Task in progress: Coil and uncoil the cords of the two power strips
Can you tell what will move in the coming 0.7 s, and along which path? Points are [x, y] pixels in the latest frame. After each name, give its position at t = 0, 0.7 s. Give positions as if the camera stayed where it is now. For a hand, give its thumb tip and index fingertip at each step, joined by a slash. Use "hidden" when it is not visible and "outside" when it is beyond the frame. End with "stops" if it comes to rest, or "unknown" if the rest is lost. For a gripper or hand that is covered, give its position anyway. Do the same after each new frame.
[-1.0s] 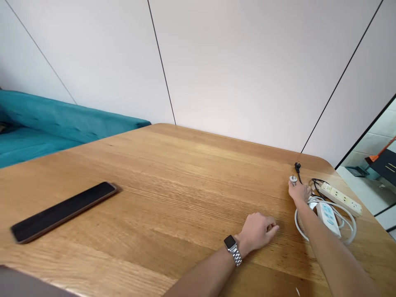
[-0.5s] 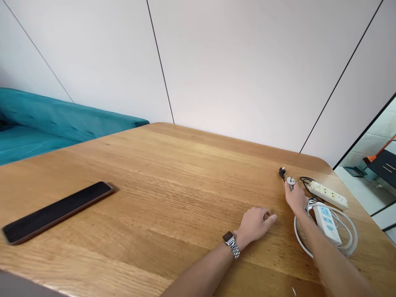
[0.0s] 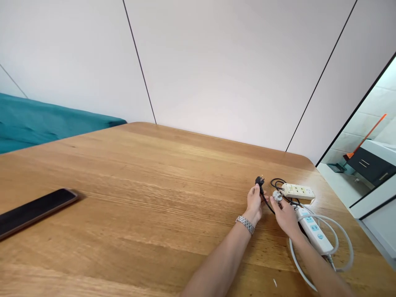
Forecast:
left hand: [258, 181]/[262, 187] [260, 169]/[264, 185]
right hand: [272, 195]/[270, 200] [265, 210]/[267, 206]

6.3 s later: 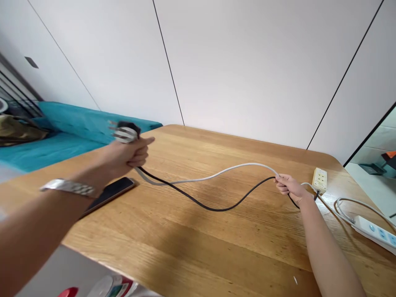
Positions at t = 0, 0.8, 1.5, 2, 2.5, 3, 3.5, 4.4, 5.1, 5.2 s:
cream power strip with black cord: [320, 180] [324, 178] [328, 179] [326, 181] [313, 193] [309, 206] [299, 202] [297, 202] [302, 197] [302, 198]
white and blue power strip with grey cord: [376, 233] [386, 231] outside outside outside outside [384, 237] [377, 230] [387, 234] [388, 235]
right hand: [274, 178]/[277, 183] [276, 171]/[273, 174] [260, 196]/[263, 180] [242, 208]/[240, 223] [316, 186]/[334, 200] [311, 165]/[301, 169] [287, 159]/[286, 163] [301, 165]/[291, 172] [297, 169]/[294, 180] [298, 169]/[295, 180]

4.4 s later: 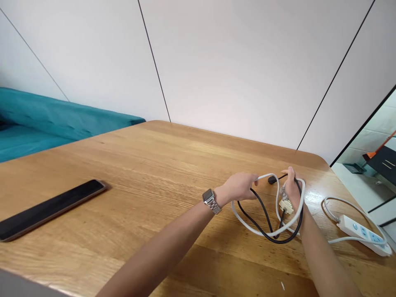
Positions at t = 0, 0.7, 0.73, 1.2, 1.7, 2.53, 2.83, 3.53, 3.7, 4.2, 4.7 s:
cream power strip with black cord: [286, 206] [292, 202] [292, 203] [285, 210] [293, 202] [275, 204] [263, 198] [249, 201] [244, 194] [228, 184] [186, 156]
white and blue power strip with grey cord: [364, 235] [374, 240] [375, 240] [375, 240] [372, 239] [311, 217] [285, 206] [268, 214] [259, 214] [239, 194] [196, 158]
left hand: [253, 197]/[256, 186] [265, 180]/[253, 188] [264, 180]/[251, 188] [264, 179]/[261, 182] [263, 168]/[270, 173] [240, 173]/[241, 178] [239, 177]/[237, 184] [247, 205]/[239, 188] [259, 230]/[255, 194] [244, 212]/[246, 200] [234, 193]/[235, 182]
right hand: [291, 167]/[281, 174] [287, 171]/[284, 182] [288, 171]/[285, 182] [293, 169]/[292, 177] [261, 187]/[258, 182] [310, 208]/[317, 208] [284, 204]/[295, 198] [263, 221]/[271, 207] [257, 231]/[262, 212] [275, 215]/[270, 220] unknown

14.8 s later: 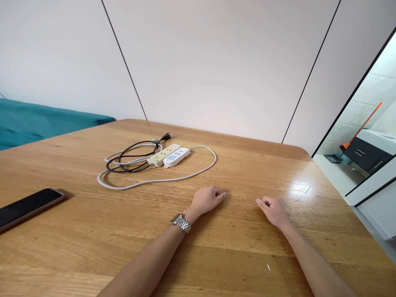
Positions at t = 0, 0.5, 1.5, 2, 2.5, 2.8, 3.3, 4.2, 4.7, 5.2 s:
cream power strip with black cord: [163, 154] [163, 154] [163, 154] [163, 154] [163, 154] [163, 154] [168, 151] [211, 168] [271, 195] [271, 197]
white and blue power strip with grey cord: [176, 157] [176, 157] [176, 157] [176, 157] [176, 157] [176, 157] [176, 157] [222, 174] [288, 199] [287, 202]
left hand: [224, 193]/[215, 202] [225, 193]/[215, 202] [225, 193]/[215, 201] [225, 193]/[215, 202] [225, 193]/[215, 202] [202, 171]/[198, 171] [168, 156]/[159, 150] [220, 174]/[205, 171] [246, 192]/[244, 182] [223, 187]/[225, 181]
right hand: [258, 200]/[269, 208] [258, 199]/[269, 208] [258, 200]/[269, 208] [258, 200]/[269, 209] [258, 200]/[269, 208] [259, 197]/[270, 207] [259, 197]/[270, 206] [263, 195]/[273, 207] [264, 196]/[265, 206] [233, 189]/[232, 188]

